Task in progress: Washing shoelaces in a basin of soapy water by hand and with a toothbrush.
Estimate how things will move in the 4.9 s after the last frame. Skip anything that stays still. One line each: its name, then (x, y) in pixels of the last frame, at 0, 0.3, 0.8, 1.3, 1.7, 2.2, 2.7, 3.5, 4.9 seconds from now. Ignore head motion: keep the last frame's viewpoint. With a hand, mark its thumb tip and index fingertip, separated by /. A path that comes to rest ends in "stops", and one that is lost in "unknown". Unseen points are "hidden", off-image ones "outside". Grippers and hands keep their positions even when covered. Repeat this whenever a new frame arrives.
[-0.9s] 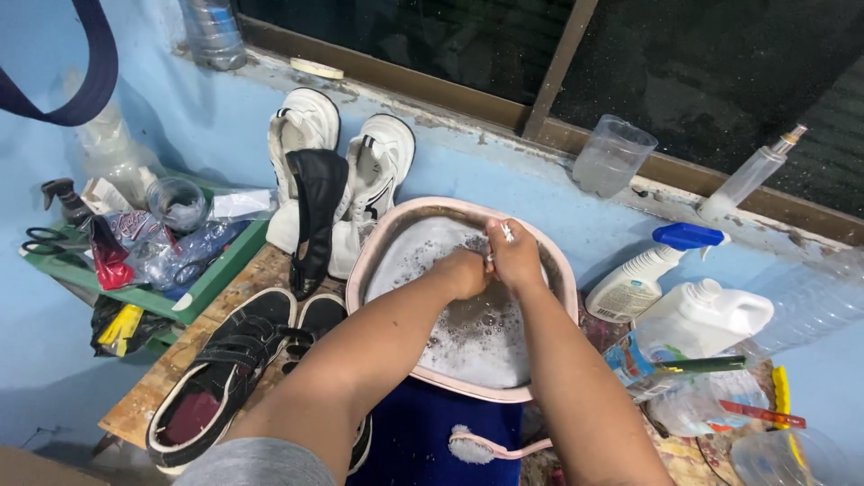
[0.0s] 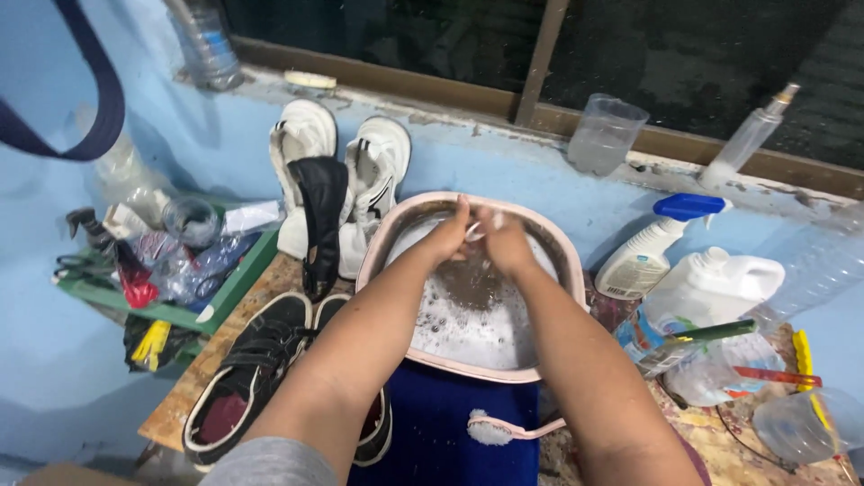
white shoelaces: (477, 229) (478, 213) (467, 213) (469, 211) (472, 210) (482, 222) (492, 235) (474, 241) (498, 244)
left hand: (469, 195)/(483, 229) (478, 179)/(516, 209) (473, 191)/(471, 219) (461, 271)/(459, 248) (479, 202)/(478, 225) (478, 175)/(485, 214) (493, 206)/(494, 201) (457, 264)/(458, 260) (454, 209)/(455, 208)
right hand: (469, 216)/(469, 244) (488, 196)/(482, 209) (483, 231)/(484, 234) (475, 270)/(471, 257) (481, 226)/(478, 216) (487, 202)/(474, 212) (501, 184)/(475, 205) (475, 243)/(479, 240) (482, 199)/(491, 228)

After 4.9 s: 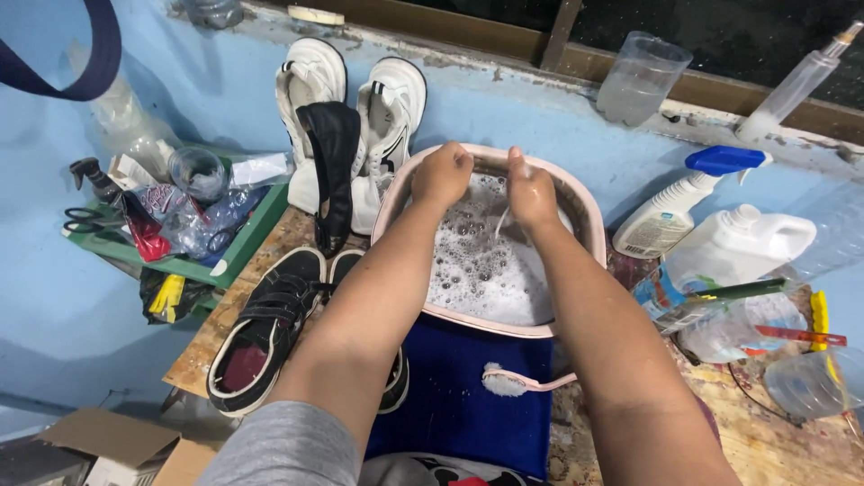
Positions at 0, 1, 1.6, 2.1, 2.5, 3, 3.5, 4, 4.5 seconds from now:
white shoelaces: (513, 200) hidden (526, 171) (531, 152) (544, 162) (536, 179) (585, 170) (700, 395) (661, 396)
left hand: (469, 161)/(469, 161) (477, 166)/(475, 167) (515, 172)/(522, 200) (513, 184)/(507, 165) (485, 164)/(486, 137) (488, 164)/(493, 148) (493, 157)/(498, 148) (555, 155)/(552, 156) (515, 323)/(525, 316)
right hand: (500, 150)/(506, 183) (474, 226)/(472, 213) (541, 148)/(528, 153) (518, 152)/(512, 148) (564, 126)/(539, 156) (574, 127)/(546, 165) (543, 178)/(558, 187) (666, 403)/(662, 402) (634, 423)/(638, 402)

